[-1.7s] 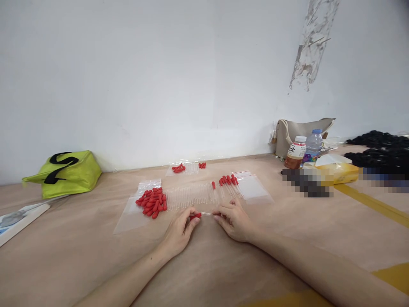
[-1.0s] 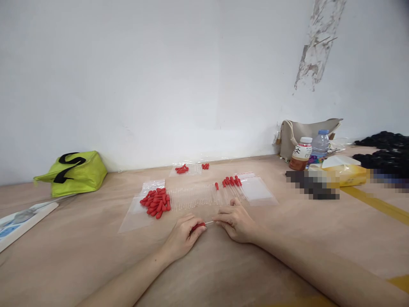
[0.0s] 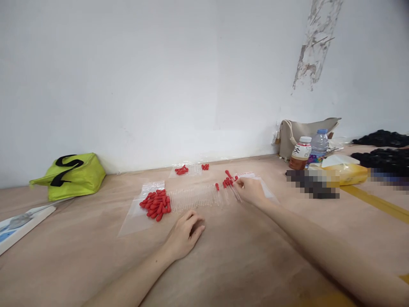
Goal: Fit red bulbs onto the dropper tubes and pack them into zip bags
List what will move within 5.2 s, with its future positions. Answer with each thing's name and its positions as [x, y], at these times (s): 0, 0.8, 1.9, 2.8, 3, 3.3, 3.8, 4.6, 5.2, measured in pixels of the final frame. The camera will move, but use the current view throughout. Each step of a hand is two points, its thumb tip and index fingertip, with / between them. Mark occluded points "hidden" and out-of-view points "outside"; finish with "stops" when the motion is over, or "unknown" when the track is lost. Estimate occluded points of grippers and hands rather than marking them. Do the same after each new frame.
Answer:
red rubber bulb: hidden hidden hidden [189, 224] [194, 224] [197, 221] [198, 223] [201, 227] [229, 173]
clear dropper tube: hidden hidden [222, 205] [230, 203] [222, 205] [215, 216] [212, 222] [212, 224] [235, 181]
left hand: [202, 226]/[206, 220] [203, 226]/[206, 224] [163, 204]/[160, 206] [198, 223]/[199, 222] [197, 222]/[199, 224] [200, 222]/[200, 222] [202, 224]/[204, 226] [205, 228]/[207, 230] [198, 223]/[202, 219]
right hand: [236, 185]/[237, 192] [224, 185]/[228, 192] [226, 207]/[226, 209] [234, 203]/[235, 204] [228, 207]/[225, 207] [220, 219]/[218, 220] [217, 222]/[214, 225] [213, 222]/[214, 228] [234, 183]/[233, 185]

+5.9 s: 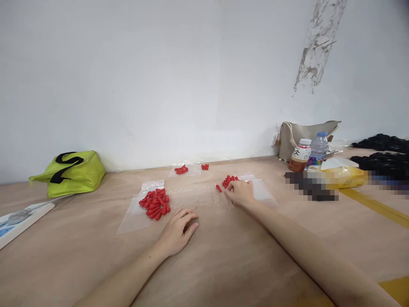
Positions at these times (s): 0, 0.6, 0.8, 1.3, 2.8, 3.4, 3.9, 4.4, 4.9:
clear dropper tube: hidden hidden hidden [220, 203] [211, 222] [211, 225] [211, 219] hidden hidden
left hand: [196, 223]/[200, 219] [186, 215]/[186, 213] [170, 209]/[166, 208] [165, 208]/[161, 211] [202, 224]/[204, 228] [204, 229]/[205, 233] [194, 224]/[200, 210] [196, 224]/[200, 224] [197, 224]/[201, 223]
right hand: [226, 187]/[230, 193] [223, 187]/[229, 195] [225, 185]/[229, 190] [225, 205]/[222, 203] [216, 220]/[212, 224] [213, 223]/[215, 229] [217, 218]/[216, 220] [224, 186]/[226, 188] [222, 189]/[224, 191]

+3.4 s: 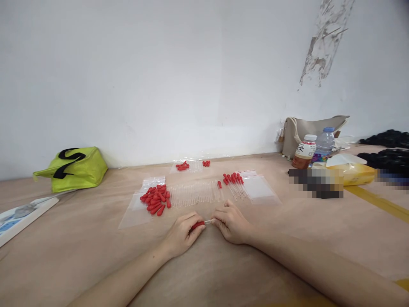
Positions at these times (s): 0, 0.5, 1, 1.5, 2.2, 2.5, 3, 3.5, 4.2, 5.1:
red rubber bulb: [199, 224] [199, 212] hidden hidden hidden hidden hidden hidden hidden hidden
red rubber bulb: hidden hidden hidden hidden hidden hidden [189, 207] [196, 217] [196, 212] [198, 223]
clear dropper tube: hidden hidden hidden hidden hidden hidden [217, 189] [214, 208] [210, 212] [211, 220]
left hand: [204, 225]/[206, 229] [195, 220]/[200, 206] [196, 220]/[201, 220] [197, 220]/[201, 219] [184, 210]/[184, 210] [170, 203]/[166, 205] [184, 212]/[184, 211] [197, 219]/[202, 217] [199, 215]/[200, 212] [204, 223]/[204, 228]
right hand: [214, 220]/[216, 225] [218, 214]/[217, 216] [225, 183]/[228, 185] [223, 185]/[225, 188] [217, 187]/[219, 187] [217, 188]/[218, 188] [218, 190]/[219, 191] [221, 210]/[215, 209] [218, 215]/[213, 216] [215, 218]/[216, 224]

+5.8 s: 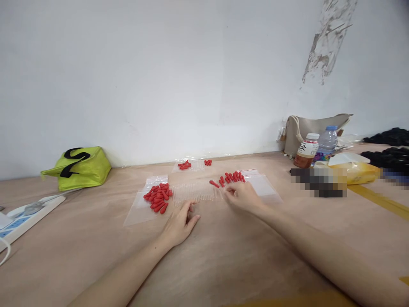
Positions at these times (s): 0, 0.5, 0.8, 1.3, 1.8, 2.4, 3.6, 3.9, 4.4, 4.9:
red rubber bulb: hidden hidden hidden hidden hidden [197, 218] [199, 210] [199, 214] [200, 222] [201, 221]
clear dropper tube: hidden hidden hidden hidden [221, 191] [227, 196] [213, 210] [212, 214] [214, 219] [214, 220]
left hand: [197, 215]/[198, 205] [198, 216]/[200, 212] [199, 216]/[201, 215] [198, 216]/[200, 216] [167, 206]/[163, 210] [195, 218]/[197, 217] [201, 212]/[204, 212] [201, 214]/[204, 218] [205, 222]/[206, 225] [206, 223]/[207, 224]
right hand: [227, 192]/[228, 199] [229, 183]/[232, 189] [223, 183]/[229, 189] [220, 190]/[223, 194] [227, 195]/[225, 196] [231, 200]/[225, 197] [220, 212]/[217, 215] [219, 215]/[215, 219] [221, 216]/[221, 222] [217, 220]/[218, 223]

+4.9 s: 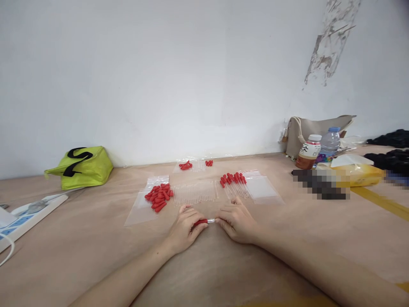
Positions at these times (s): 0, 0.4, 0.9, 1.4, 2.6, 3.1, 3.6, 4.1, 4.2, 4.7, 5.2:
red rubber bulb: [202, 222] [225, 178] hidden hidden hidden hidden hidden hidden hidden hidden hidden
clear dropper tube: [215, 221] [235, 186] hidden hidden hidden hidden hidden hidden hidden hidden hidden
red rubber bulb: hidden hidden hidden hidden hidden [186, 200] [199, 214] [200, 212] [200, 212] [203, 216] [202, 220]
clear dropper tube: hidden hidden hidden hidden [215, 197] [217, 200] [223, 196] [216, 207] [215, 209] [215, 214] [215, 218]
left hand: [207, 223]/[208, 224] [199, 217]/[204, 212] [200, 219]/[205, 214] [200, 218]/[206, 213] [174, 193]/[174, 196] [182, 204]/[188, 199] [200, 214]/[201, 207] [204, 214]/[206, 214] [204, 213]/[206, 214] [205, 216]/[207, 219] [207, 221]/[208, 223]
right hand: [218, 220]/[219, 224] [234, 189]/[233, 192] [231, 182]/[232, 183] [223, 184]/[225, 187] [225, 203]/[219, 201] [226, 203]/[222, 203] [230, 202]/[225, 201] [223, 210]/[218, 209] [222, 211]/[217, 211] [221, 214]/[216, 215] [218, 218]/[218, 222]

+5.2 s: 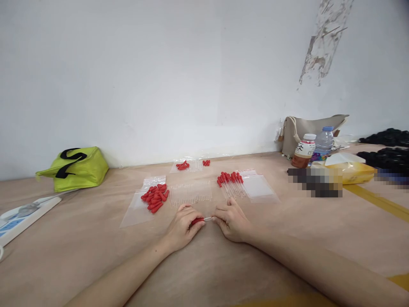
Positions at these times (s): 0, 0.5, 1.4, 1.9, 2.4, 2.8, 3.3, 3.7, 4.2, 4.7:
red rubber bulb: hidden hidden hidden hidden [168, 206] [194, 215] [195, 209] [198, 210] [198, 217] [199, 220]
clear dropper tube: hidden hidden hidden hidden [215, 188] [216, 204] [213, 210] [211, 210] [212, 214] [211, 218]
left hand: [204, 221]/[205, 224] [200, 222]/[202, 212] [197, 220]/[201, 215] [164, 201]/[162, 204] [159, 207]/[158, 209] [190, 216]/[190, 215] [197, 212]/[199, 212] [199, 212]/[202, 213] [202, 217]/[205, 221] [204, 221]/[205, 224]
right hand: [215, 218]/[214, 222] [215, 218]/[216, 220] [232, 180]/[233, 180] [214, 189]/[215, 187] [216, 185]/[217, 185] [225, 206]/[218, 205] [220, 211]/[216, 213] [217, 212]/[214, 214] [216, 214]/[212, 218] [214, 217]/[215, 223]

